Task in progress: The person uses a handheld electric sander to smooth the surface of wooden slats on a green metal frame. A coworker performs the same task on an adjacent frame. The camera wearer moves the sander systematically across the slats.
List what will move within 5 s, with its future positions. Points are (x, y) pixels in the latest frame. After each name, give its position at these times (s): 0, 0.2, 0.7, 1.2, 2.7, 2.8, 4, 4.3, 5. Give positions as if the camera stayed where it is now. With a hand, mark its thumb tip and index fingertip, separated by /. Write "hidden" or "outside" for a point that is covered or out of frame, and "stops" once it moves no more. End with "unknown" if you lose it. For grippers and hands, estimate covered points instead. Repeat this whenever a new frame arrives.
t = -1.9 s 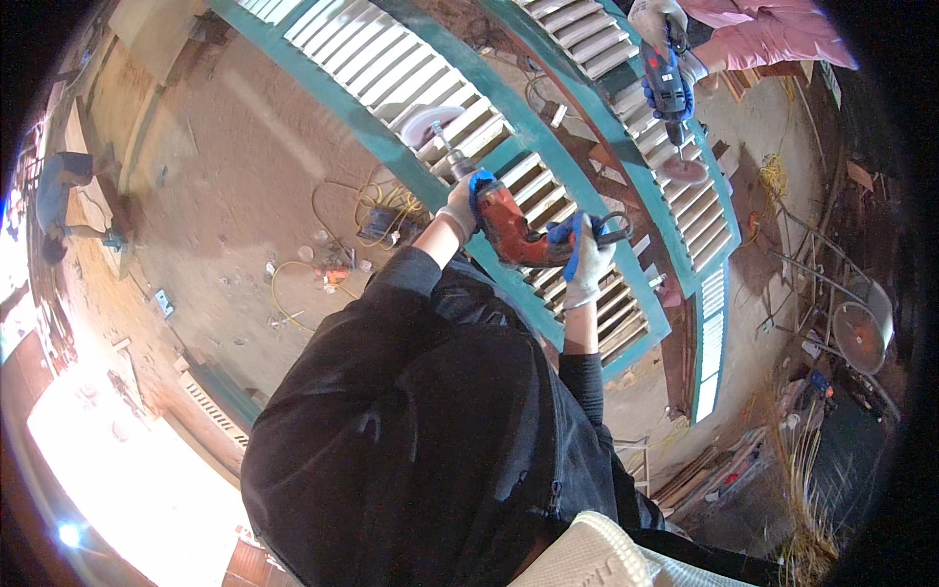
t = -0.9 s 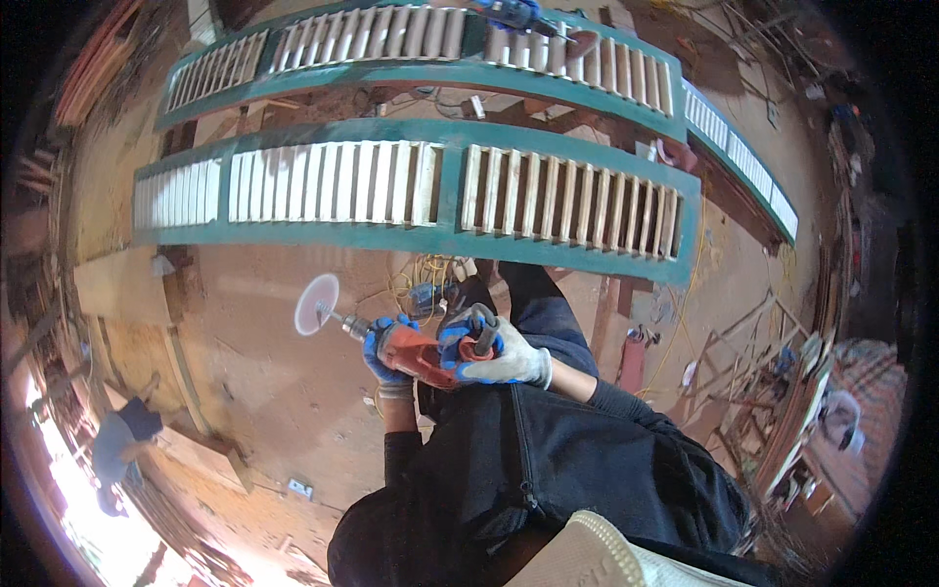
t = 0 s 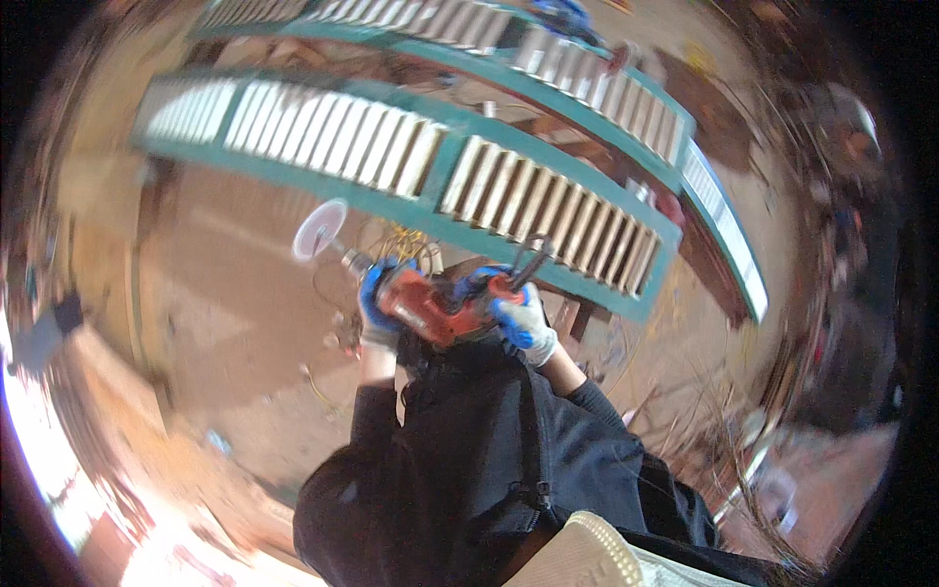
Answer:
red electric drill with sanding disc: (414, 302) (456, 305) (509, 200) (501, 199) (515, 187) (509, 187) (494, 214) (492, 214) (518, 158)
left hand: (372, 272)/(389, 265) (404, 276)/(417, 260) (471, 171)/(480, 172) (458, 175)/(467, 177) (461, 168)/(477, 166) (463, 167)/(479, 164) (453, 187)/(463, 188) (454, 185)/(469, 185) (471, 143)/(483, 141)
right hand: (486, 299)/(477, 276) (546, 252)/(523, 248) (583, 152)/(571, 161) (568, 153)/(559, 163) (565, 133)/(557, 142) (563, 126)/(556, 136) (561, 162)/(550, 174) (559, 163)/(553, 176) (566, 88)/(561, 102)

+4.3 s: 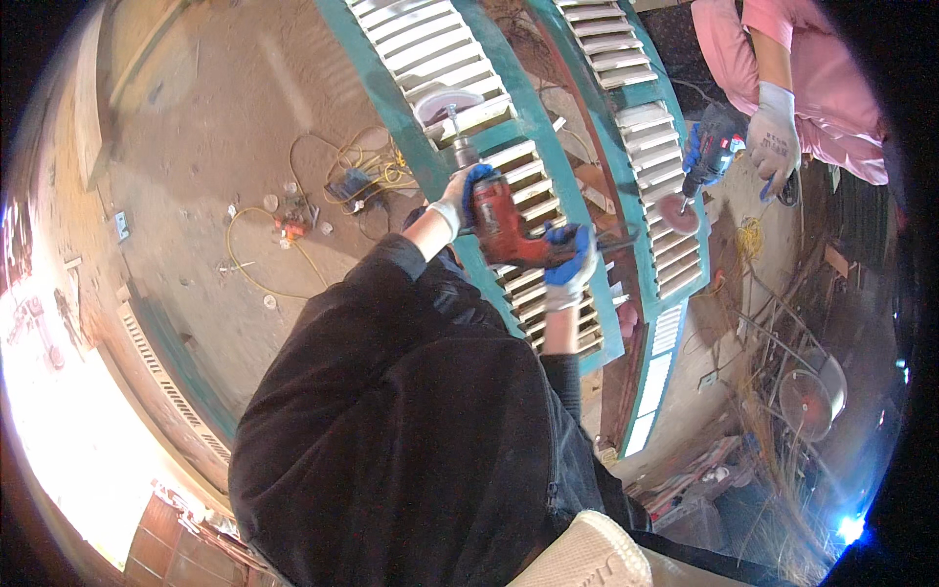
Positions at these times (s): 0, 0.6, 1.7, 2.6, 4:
red electric drill with sanding disc: (496, 217) (557, 192) (521, 223) (525, 236) (534, 228)
left hand: (486, 165)/(497, 176) (531, 144)/(542, 152) (508, 163)/(514, 170) (512, 180)/(522, 189) (519, 179)/(534, 189)
right hand: (588, 229)/(573, 234) (650, 179)/(635, 185) (625, 242)/(605, 239) (619, 237)/(605, 238) (618, 239)/(608, 236)

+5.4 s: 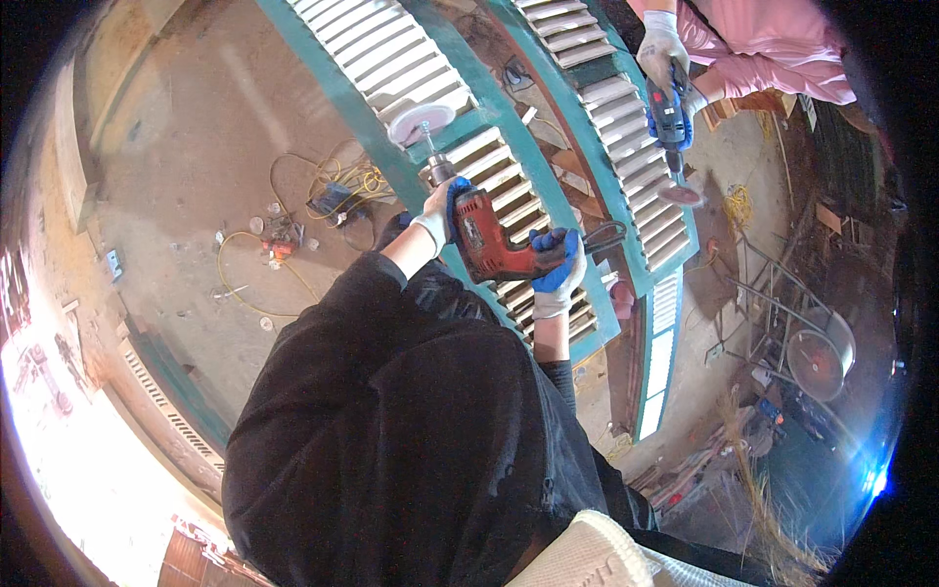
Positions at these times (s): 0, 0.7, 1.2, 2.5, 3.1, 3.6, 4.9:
red electric drill with sanding disc: (480, 235) (475, 235) (488, 229) (479, 203) (456, 202) (373, 331) (416, 457)
left hand: (459, 179)/(468, 187) (452, 178)/(462, 186) (478, 169)/(480, 176) (459, 148)/(473, 158) (445, 162)/(456, 176) (372, 267)/(358, 267) (367, 434)/(383, 425)
right hand: (577, 233)/(561, 236) (571, 236)/(553, 239) (586, 252)/(564, 250) (566, 207)/(557, 209) (517, 216)/(514, 214) (381, 435)/(397, 386) (466, 456)/(457, 445)

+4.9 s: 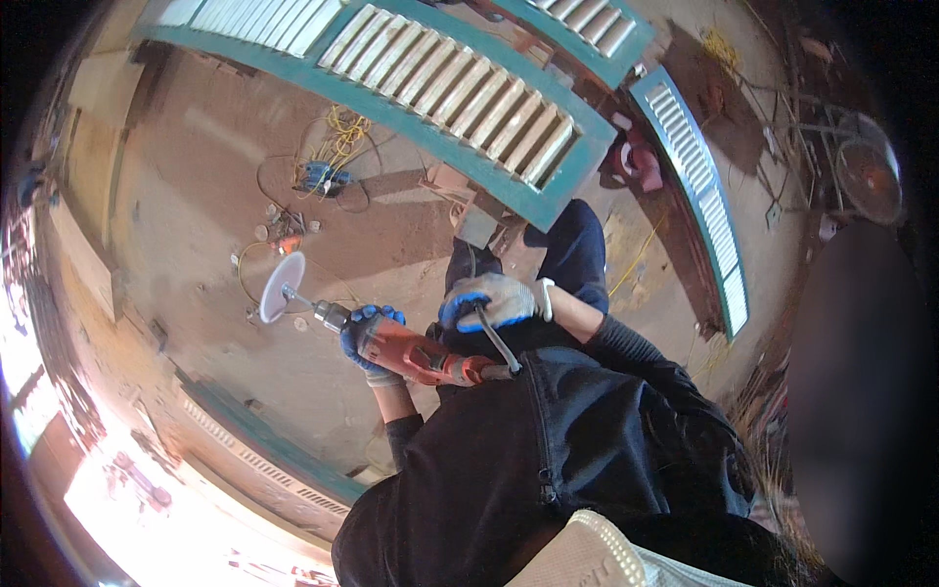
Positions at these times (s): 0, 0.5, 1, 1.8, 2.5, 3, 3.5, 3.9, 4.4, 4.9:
red electric drill with sanding disc: (402, 351) (467, 261) (421, 87) (447, 67) (429, 86) (451, 49) (447, 51) (421, 76) (435, 71) (450, 65)
left hand: (340, 337)/(355, 320) (394, 272)/(402, 250) (371, 63)/(384, 59) (404, 41)/(413, 44) (387, 60)/(399, 72) (411, 20)/(422, 30) (399, 25)/(408, 34) (370, 62)/(378, 68) (387, 48)/(396, 60) (396, 50)/(408, 56)
right hand: (464, 330)/(450, 319) (605, 224)/(547, 202) (515, 18)/(492, 34) (523, 16)/(512, 28) (501, 31)/(491, 46) (533, 3)/(519, 14) (529, 4)/(515, 16) (490, 8)/(478, 23) (509, 17)/(497, 31) outside/(495, 14)

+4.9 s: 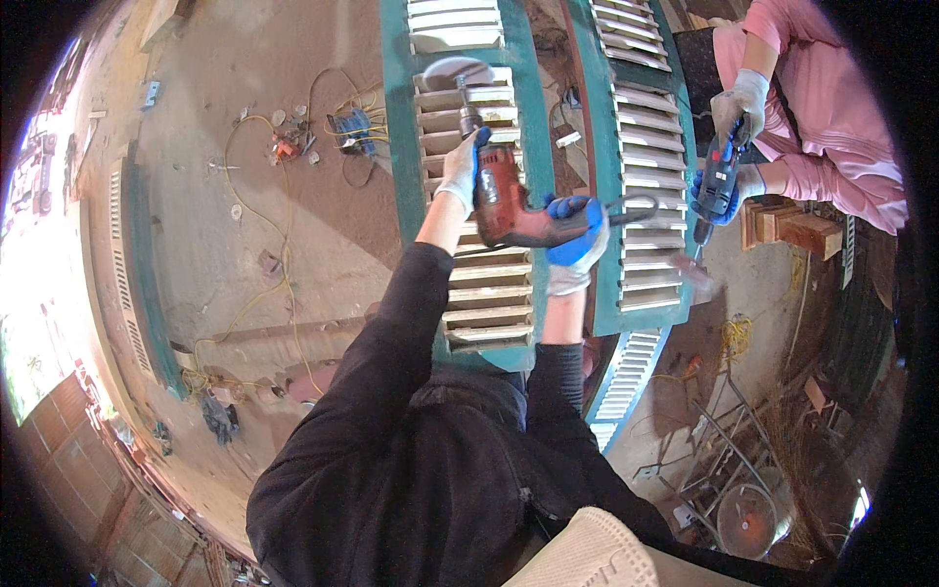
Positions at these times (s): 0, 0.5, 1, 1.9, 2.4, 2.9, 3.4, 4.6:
red electric drill with sanding disc: (497, 197) (530, 185) (515, 183) (479, 209) (470, 220) (457, 225) (473, 219) (468, 216)
left hand: (481, 129)/(486, 142) (521, 116)/(521, 130) (516, 115)/(512, 129) (468, 138)/(473, 150) (469, 155)/(471, 166) (457, 155)/(463, 171) (471, 151)/(479, 164) (439, 143)/(451, 153)
right hand: (601, 203)/(577, 204) (633, 220)/(610, 216) (617, 223)/(594, 218) (578, 229)/(561, 231) (570, 248)/(550, 248) (555, 250)/(532, 253) (569, 242)/(547, 245) (540, 244)/(524, 244)

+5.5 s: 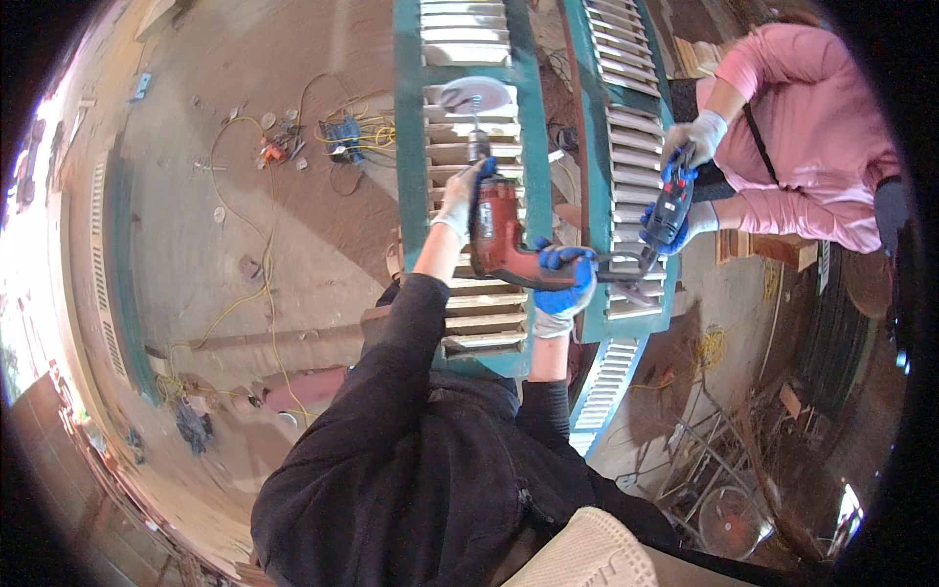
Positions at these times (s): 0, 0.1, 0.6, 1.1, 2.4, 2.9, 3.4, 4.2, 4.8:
red electric drill with sanding disc: (494, 229) (489, 230) (460, 232) (490, 232) (503, 230) (478, 233) (472, 228) (490, 251) (489, 244)
left hand: (487, 159)/(491, 171) (477, 164)/(485, 175) (459, 169)/(461, 181) (481, 169)/(486, 181) (495, 164)/(496, 174) (467, 170)/(471, 178) (469, 164)/(472, 178) (478, 187)/(480, 197) (463, 180)/(472, 190)
right hand: (587, 258)/(570, 256) (579, 253)/(564, 253) (555, 257)/(535, 258) (589, 257)/(571, 257) (595, 260)/(579, 260) (580, 252)/(563, 253) (571, 255)/(552, 253) (580, 277)/(560, 276) (578, 253)/(557, 259)

